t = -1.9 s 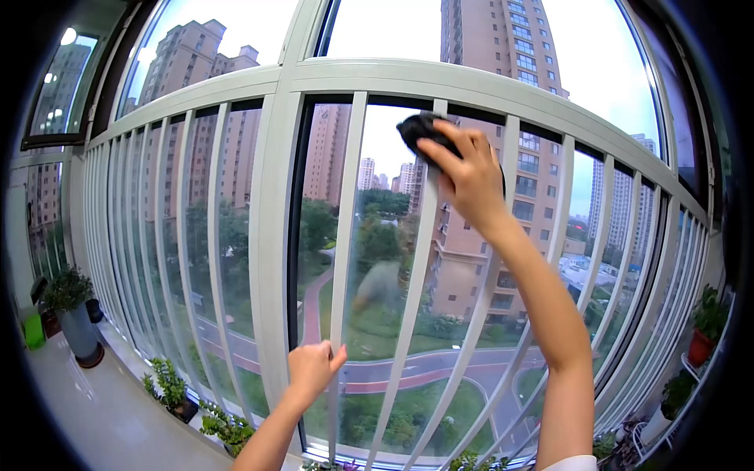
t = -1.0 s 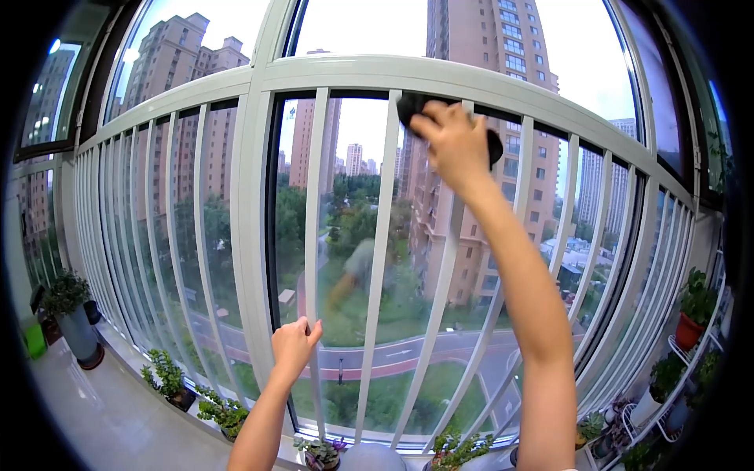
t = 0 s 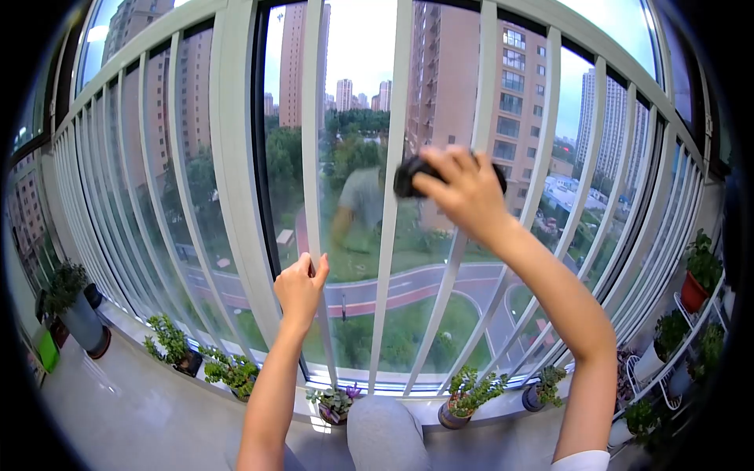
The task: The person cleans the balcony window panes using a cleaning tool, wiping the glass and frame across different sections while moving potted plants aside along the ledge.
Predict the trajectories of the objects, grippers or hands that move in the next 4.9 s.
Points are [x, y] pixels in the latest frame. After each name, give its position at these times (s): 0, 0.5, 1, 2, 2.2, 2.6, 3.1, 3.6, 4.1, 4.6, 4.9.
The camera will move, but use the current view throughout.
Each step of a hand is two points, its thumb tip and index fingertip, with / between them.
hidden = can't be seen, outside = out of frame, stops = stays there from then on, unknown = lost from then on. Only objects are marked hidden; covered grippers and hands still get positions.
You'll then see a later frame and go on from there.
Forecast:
black and yellow cleaning cloth: [434, 175] [406, 338] [423, 325] [398, 397] [400, 403] [362, 107] [362, 48] [361, 24] [369, 18] [389, 74] [355, 256]
left hand: [325, 256]/[309, 275] [329, 303]/[316, 294] [328, 302]/[315, 299] [334, 321]/[318, 318] [330, 322]/[317, 320] [320, 336]/[314, 309] [312, 332]/[313, 303] [307, 333]/[312, 305] stops
right hand: [437, 188]/[427, 180] [392, 344]/[384, 333] [409, 333]/[400, 323] [385, 400]/[384, 395] [395, 401]/[390, 397] [378, 153]/[356, 102] [340, 63]/[326, 36] [343, 30]/[331, 5] [348, 26]/[331, 3] [375, 86]/[379, 57] [351, 262]/[334, 240]

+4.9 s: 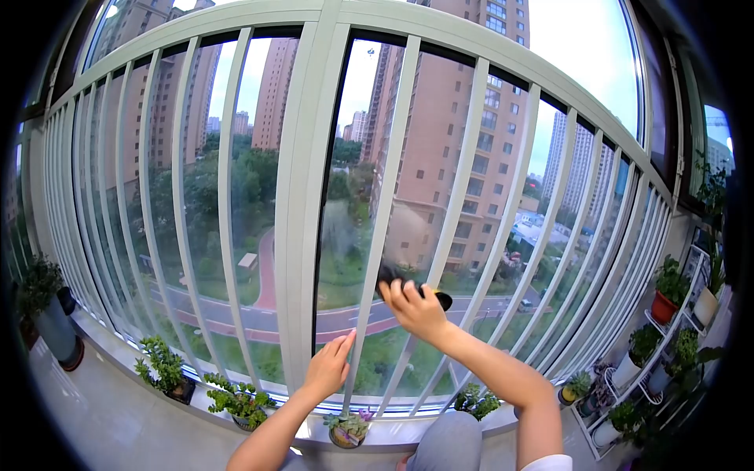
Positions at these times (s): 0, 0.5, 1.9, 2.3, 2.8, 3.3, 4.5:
black and yellow cleaning cloth: [409, 286] [438, 157] [386, 376] [417, 222] [380, 391] [377, 361] [359, 162]
left hand: [345, 362]/[354, 332] [343, 362]/[354, 331] [338, 359]/[354, 332] [337, 362]/[352, 333] [338, 363]/[353, 333] [337, 357]/[337, 349] [359, 181]/[389, 152]
right hand: [403, 291]/[392, 271] [421, 163]/[415, 135] [380, 393]/[372, 385] [427, 244]/[414, 226] [374, 405]/[368, 397] [384, 367]/[375, 332] [405, 331]/[419, 302]

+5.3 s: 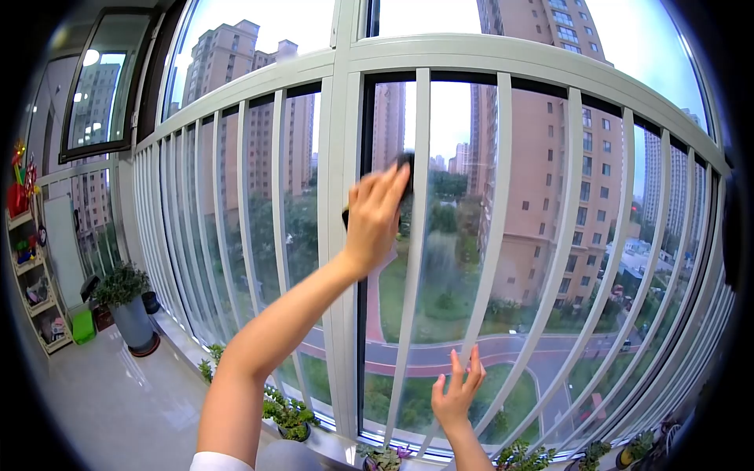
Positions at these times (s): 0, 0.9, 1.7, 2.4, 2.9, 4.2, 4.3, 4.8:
black and yellow cleaning cloth: [386, 194] [385, 304] [379, 391] [374, 422] [369, 437] [292, 408] [282, 388] [307, 104]
left hand: [391, 204]/[407, 168] [388, 318]/[402, 297] [377, 403]/[390, 399] [365, 432]/[381, 429] [365, 449]/[374, 445] [262, 394]/[302, 387] [254, 367]/[289, 363] [299, 356]/[307, 342]
right hand: [443, 379]/[454, 354] [459, 374]/[475, 350] [454, 384]/[472, 358] [457, 401]/[473, 371] [436, 421]/[444, 394] [280, 410]/[301, 399] [274, 390]/[291, 382] [319, 127]/[299, 86]

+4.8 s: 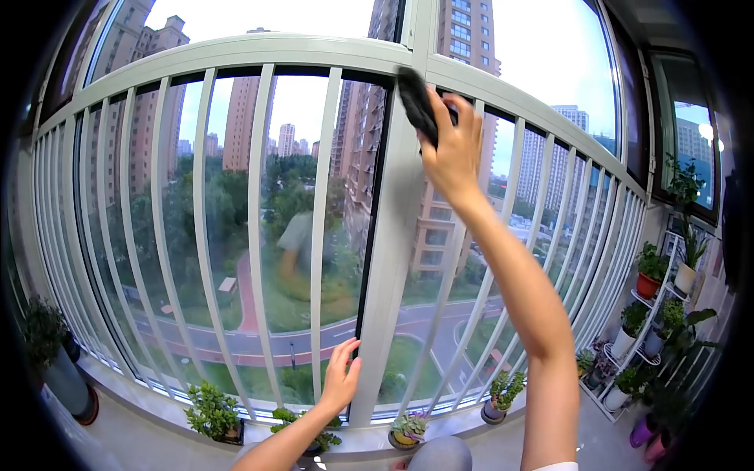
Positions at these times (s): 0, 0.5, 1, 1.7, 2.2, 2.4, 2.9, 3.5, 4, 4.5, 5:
black and yellow cleaning cloth: [422, 108] [381, 242] [387, 195] [377, 291] [359, 403] [361, 427] [368, 452] [364, 173] [336, 228] [366, 116] [346, 335]
left hand: [358, 359]/[359, 342] [311, 338]/[301, 333] [316, 341]/[307, 339] [306, 359]/[309, 354] [301, 367]/[310, 357] [301, 367]/[310, 356] [306, 360]/[309, 354] [311, 352]/[309, 318] [309, 358]/[306, 320] stops
right hand: [422, 132]/[429, 91] [388, 265]/[380, 230] [396, 222]/[384, 190] [388, 308]/[372, 290] [362, 412]/[350, 403] [355, 432]/[345, 420] [360, 440]/[355, 441] [364, 177]/[374, 143] [330, 248]/[332, 213] [355, 114]/[375, 82] [336, 343]/[353, 322]

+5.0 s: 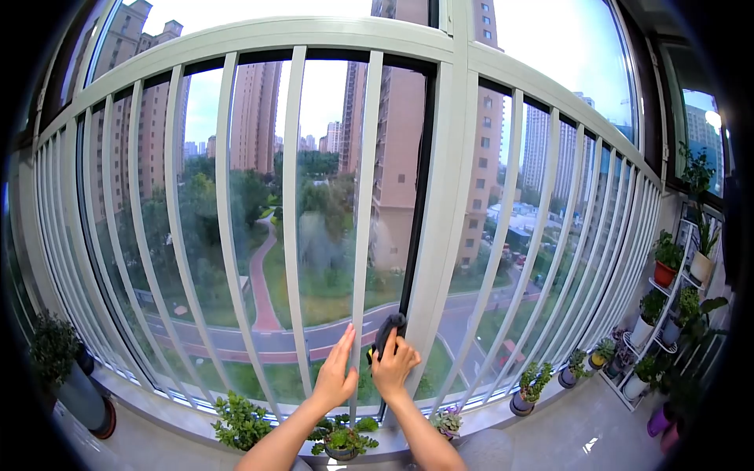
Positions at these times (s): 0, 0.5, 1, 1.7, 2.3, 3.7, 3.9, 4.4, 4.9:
black and yellow cleaning cloth: [388, 337] [404, 237] [375, 307] [363, 310] [468, 145] [419, 312] [406, 379] [411, 399] [372, 321]
left hand: [350, 369]/[352, 331] [349, 371]/[354, 333] [344, 374]/[349, 336] [321, 363]/[317, 328] [341, 372]/[345, 342] [346, 374]/[350, 341] [345, 378]/[350, 346] [342, 383]/[349, 348] [340, 383]/[349, 348]
right hand: [376, 345]/[396, 322] [392, 251]/[413, 222] [375, 320]/[379, 296] [342, 322]/[374, 301] [457, 143]/[493, 114] [400, 319]/[429, 303] [384, 383]/[413, 373] [409, 409]/[416, 393] [371, 335]/[372, 312]

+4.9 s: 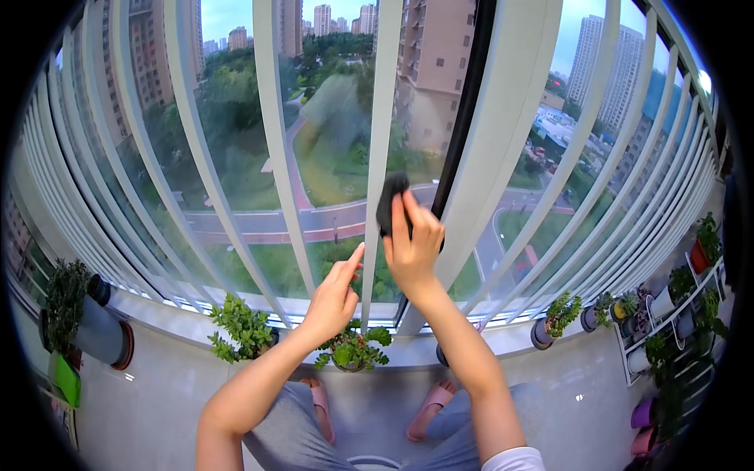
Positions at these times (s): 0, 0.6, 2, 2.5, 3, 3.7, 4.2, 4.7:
black and yellow cleaning cloth: [396, 210] [387, 299] [411, 349] [444, 322] [446, 304] [447, 303] [437, 284] hidden
small potted succulent with broad green leaves: [352, 349] [352, 349] [352, 349] [352, 349] [346, 355] [390, 358] [380, 358] [380, 358]
left hand: [347, 293]/[361, 246] [348, 295]/[362, 245] [339, 302]/[353, 255] [346, 386]/[337, 398] [344, 363]/[348, 361] [381, 371]/[383, 363] [339, 360]/[338, 362] [269, 238]/[273, 215]
right hand: [393, 230]/[396, 197] [389, 310]/[379, 298] [413, 352]/[414, 349] [448, 315]/[437, 295] [454, 303]/[443, 286] [460, 300]/[446, 278] [448, 286]/[441, 260] unknown

